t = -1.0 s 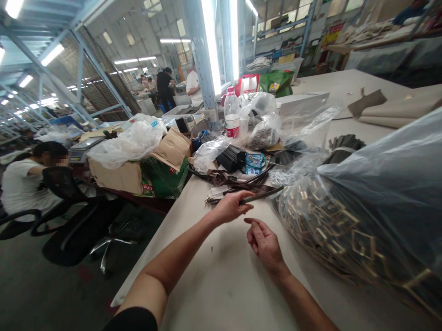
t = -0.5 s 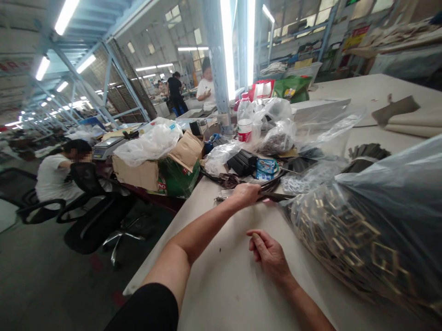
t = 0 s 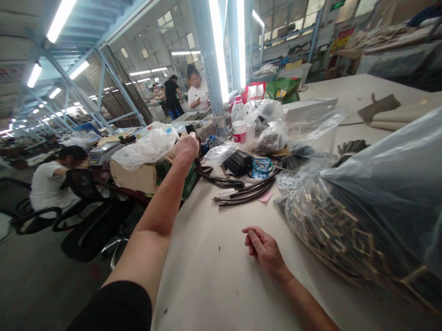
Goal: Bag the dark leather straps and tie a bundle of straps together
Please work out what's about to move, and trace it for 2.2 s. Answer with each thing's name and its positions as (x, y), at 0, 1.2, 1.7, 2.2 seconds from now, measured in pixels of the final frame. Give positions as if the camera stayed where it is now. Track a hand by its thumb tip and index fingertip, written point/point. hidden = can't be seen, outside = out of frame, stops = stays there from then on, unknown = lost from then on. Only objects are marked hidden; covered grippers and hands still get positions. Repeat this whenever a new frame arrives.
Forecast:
right hand: (248, 231)/(242, 233) (238, 231)/(241, 231) outside unknown

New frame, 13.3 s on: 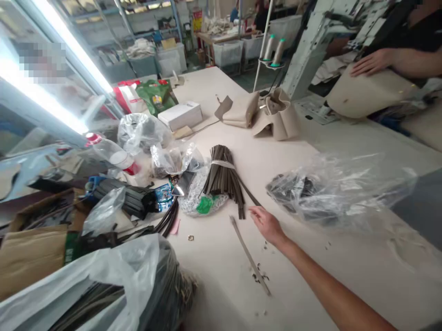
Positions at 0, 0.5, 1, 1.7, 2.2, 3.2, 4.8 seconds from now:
bundle of dark olive straps with white band: (223, 175) (223, 175) (226, 176) (249, 186) (255, 203) (287, 235) (271, 261)
single dark olive strap: (249, 193) (244, 190) (249, 207) hidden hidden hidden hidden
right hand: (252, 216)/(246, 211) (248, 196)/(243, 190) unknown

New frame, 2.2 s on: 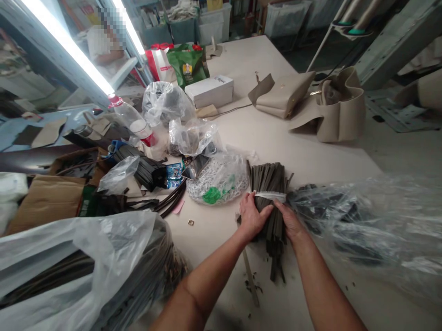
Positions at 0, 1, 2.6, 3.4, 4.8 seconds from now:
bundle of dark olive straps with white band: (270, 210) (304, 263) (273, 280) (260, 294) (262, 288)
left hand: (269, 207)/(254, 193) (295, 260)/(290, 243) (254, 271)/(249, 285) (235, 266)/(233, 281) (254, 258)/(250, 253)
right hand: (273, 200)/(267, 200) (298, 262)/(297, 242) outside (251, 269)/(248, 255) (255, 250)/(257, 249)

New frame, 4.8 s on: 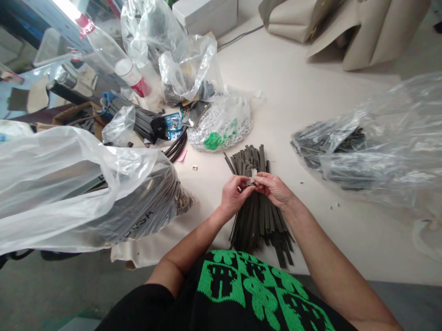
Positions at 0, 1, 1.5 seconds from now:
bundle of dark olive straps with white band: (257, 204) (252, 196) (252, 198)
left hand: (252, 187)/(249, 184) (238, 178)/(236, 180) (233, 178)/(231, 180)
right hand: (254, 178)/(256, 180) (242, 183)/(242, 185) (264, 180)/(264, 184)

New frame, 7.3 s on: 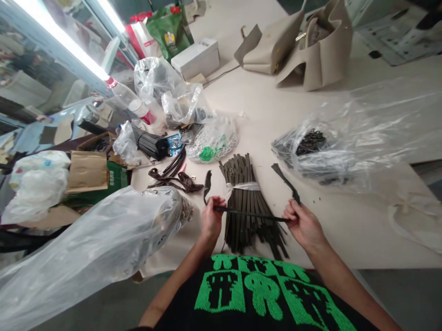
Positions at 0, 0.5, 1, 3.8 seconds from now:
bundle of dark olive straps with white band: (247, 202) (247, 200) (245, 198) (240, 193)
black fabric tie strip: (254, 215) (249, 216) (250, 213) (241, 209)
left hand: (212, 195)/(217, 198) (224, 191)/(227, 191) (229, 188)/(233, 195) (223, 181)/(230, 185)
right hand: (289, 201)/(288, 203) (260, 186)/(258, 191) (251, 184)/(255, 192) (248, 182)/(244, 189)

